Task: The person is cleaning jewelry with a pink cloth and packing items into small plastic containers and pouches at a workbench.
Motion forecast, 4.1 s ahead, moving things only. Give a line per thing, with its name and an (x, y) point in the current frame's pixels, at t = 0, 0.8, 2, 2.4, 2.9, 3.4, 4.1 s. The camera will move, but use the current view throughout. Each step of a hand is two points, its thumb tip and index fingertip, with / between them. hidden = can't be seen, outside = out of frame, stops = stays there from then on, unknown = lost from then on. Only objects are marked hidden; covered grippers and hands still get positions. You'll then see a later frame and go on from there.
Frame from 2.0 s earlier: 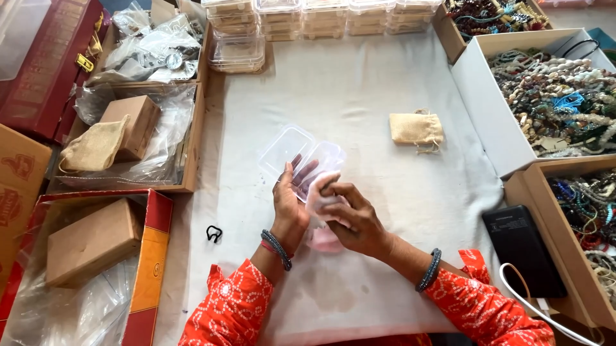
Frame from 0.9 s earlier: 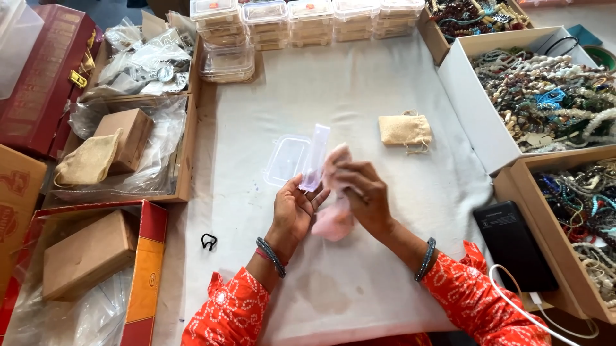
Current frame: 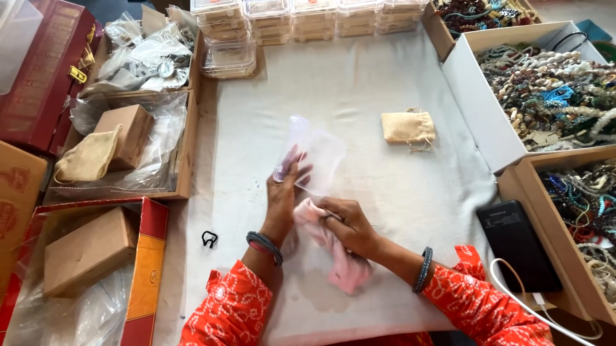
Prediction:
clear hinged plastic container: (310, 157) (324, 174) (322, 176) (331, 179) (328, 176) (323, 166) (305, 159)
pink cloth: (336, 248) (335, 188) (364, 198) (367, 212) (363, 203) (358, 201) (349, 222)
left hand: (295, 163)/(297, 148) (316, 192)/(315, 161) (314, 178)/(307, 155) (316, 203)/(316, 153) (320, 186)/(317, 163) (314, 174)/(313, 166) (302, 169)/(281, 153)
right hand: (327, 212)/(320, 207) (336, 186)/(326, 181) (356, 168)/(350, 159) (346, 166)/(354, 156) (365, 158)/(358, 148) (343, 174)/(344, 162) (333, 189)/(337, 160)

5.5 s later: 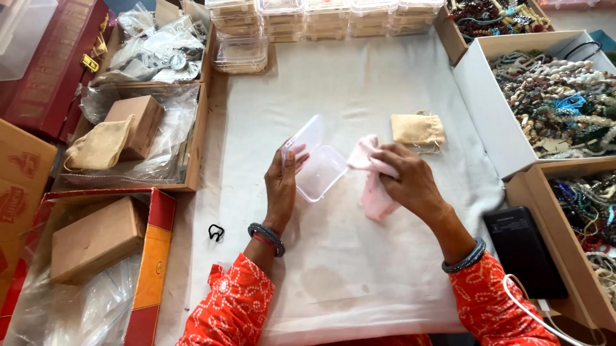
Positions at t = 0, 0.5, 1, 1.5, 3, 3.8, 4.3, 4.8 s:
clear hinged plastic container: (314, 161) (331, 171) (342, 171) (338, 164) (337, 166) (339, 166) (346, 169) (345, 169)
pink cloth: (373, 180) (341, 200) (356, 197) (344, 203) (337, 213) (340, 223) (351, 205) (349, 205)
left hand: (290, 153)/(293, 138) (318, 172)/(331, 156) (338, 179)/(341, 157) (311, 169)/(331, 157) (329, 177)/(331, 150) (330, 179)/(334, 154) (337, 183)/(343, 156) (335, 184)/(343, 156)
right hand: (381, 173)/(370, 154) (345, 186)/(338, 169) (358, 176)/(359, 150) (332, 205)/(321, 192) (339, 194)/(333, 176) (332, 210)/(321, 188) (354, 183)/(352, 171) (337, 209)/(333, 204)

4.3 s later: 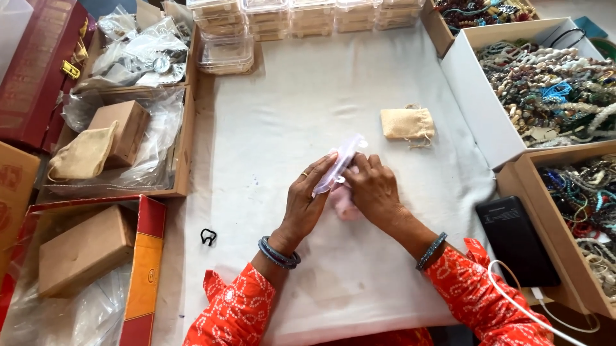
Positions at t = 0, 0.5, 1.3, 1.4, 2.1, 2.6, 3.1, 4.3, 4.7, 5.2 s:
clear hinged plastic container: (338, 166) (337, 166) (336, 167) (330, 164) (337, 168) (340, 170) (333, 160) (342, 162) (343, 156) (345, 154)
pink cloth: (345, 202) (344, 202) (342, 202) (346, 197) (336, 213) (337, 232) (475, 225) (444, 188) stops
beige drawstring pouch: (406, 123) (406, 123) (406, 123) (406, 123) (406, 123) (406, 123) (406, 123) (361, 155) (344, 170) (345, 172)
left hand: (329, 180)/(334, 153) (328, 181)/(334, 153) (327, 178)/(333, 154) (322, 173)/(327, 153) (330, 180)/(336, 155) (329, 184)/(337, 157) (312, 144)/(318, 136) (346, 191)/(315, 142) (346, 192)/(323, 148) (346, 191)/(332, 159)
right hand: (347, 180)/(345, 168) (331, 207)/(326, 201) (334, 187)/(338, 169) (339, 179)/(331, 171) (333, 198)/(333, 194) (327, 221)/(322, 213) (446, 211)/(439, 190) (384, 148)/(383, 143) (355, 171)/(363, 170) (359, 166)/(357, 149)

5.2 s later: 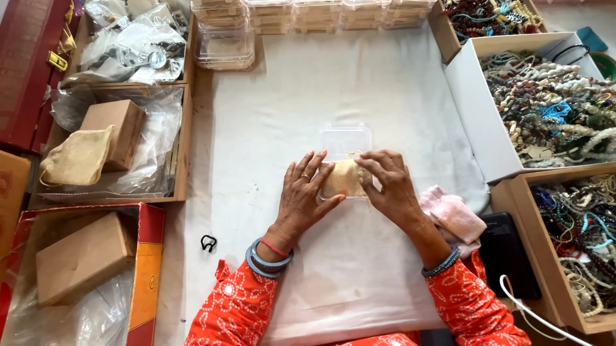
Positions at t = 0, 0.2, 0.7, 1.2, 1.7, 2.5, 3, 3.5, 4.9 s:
left hand: (345, 199)/(332, 165) (344, 198)/(334, 172) (343, 193)/(333, 175) (343, 193)/(336, 178) (342, 192)/(342, 168) (343, 197)/(349, 178) (348, 203)/(357, 185) (351, 209)/(355, 180) (345, 201)/(338, 179)
right hand: (360, 176)/(359, 158) (356, 182)/(353, 170) (354, 182)/(353, 175) (356, 167)/(356, 161) (351, 182)/(347, 171) (373, 189)/(375, 184) (363, 184)/(364, 179) (379, 183)/(380, 172) (362, 182)/(361, 175)

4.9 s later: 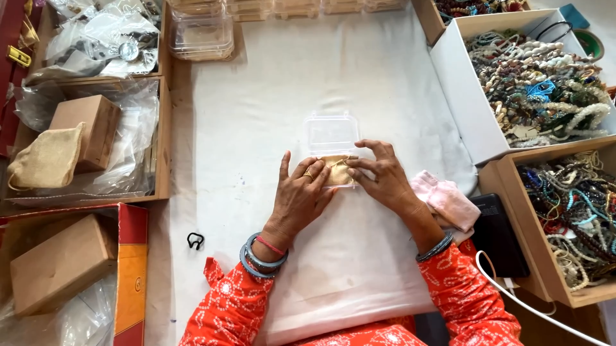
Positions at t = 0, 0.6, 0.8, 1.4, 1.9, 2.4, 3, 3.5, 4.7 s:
clear hinged plastic container: (332, 152) (331, 151) (335, 150) (331, 166) (329, 171) (330, 170) (329, 159) stops
beige drawstring pouch: (336, 171) (340, 171) (339, 169) (331, 171) (329, 172) (330, 171) (329, 160) stops
left hand: (335, 190)/(327, 168) (339, 194)/(335, 169) (323, 174)/(319, 152) (328, 189)/(295, 132) (316, 201)/(312, 150) (317, 189)/(310, 149) (319, 181)/(305, 145) (321, 184)/(302, 140) (320, 183)/(303, 140)
right hand: (351, 170)/(351, 163) (354, 166)/(354, 152) (361, 157)/(370, 127) (373, 146)/(363, 142) (355, 183)/(348, 166) (355, 179)/(349, 157) (347, 179)/(349, 144) (344, 185)/(352, 138) (344, 184)/(354, 137)

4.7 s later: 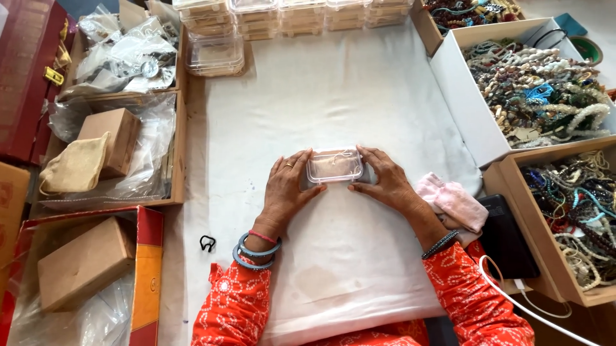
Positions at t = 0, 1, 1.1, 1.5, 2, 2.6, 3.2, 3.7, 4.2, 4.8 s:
left hand: (326, 190)/(309, 149) (322, 182)/(320, 165) (323, 181)/(320, 164) (317, 176)/(322, 160) (298, 164)/(299, 150) (308, 162)/(304, 135) (327, 187)/(323, 169) (318, 176)/(320, 165) (308, 168)/(317, 160) (304, 167)/(304, 154)
right hand: (349, 189)/(358, 145) (349, 190)/(354, 145) (350, 188)/(354, 145) (352, 184)/(357, 143) (359, 175)/(364, 142) (372, 152)/(374, 127) (358, 170)/(353, 159) (353, 185)/(350, 158) (360, 180)/(352, 151) (360, 161)/(360, 149)

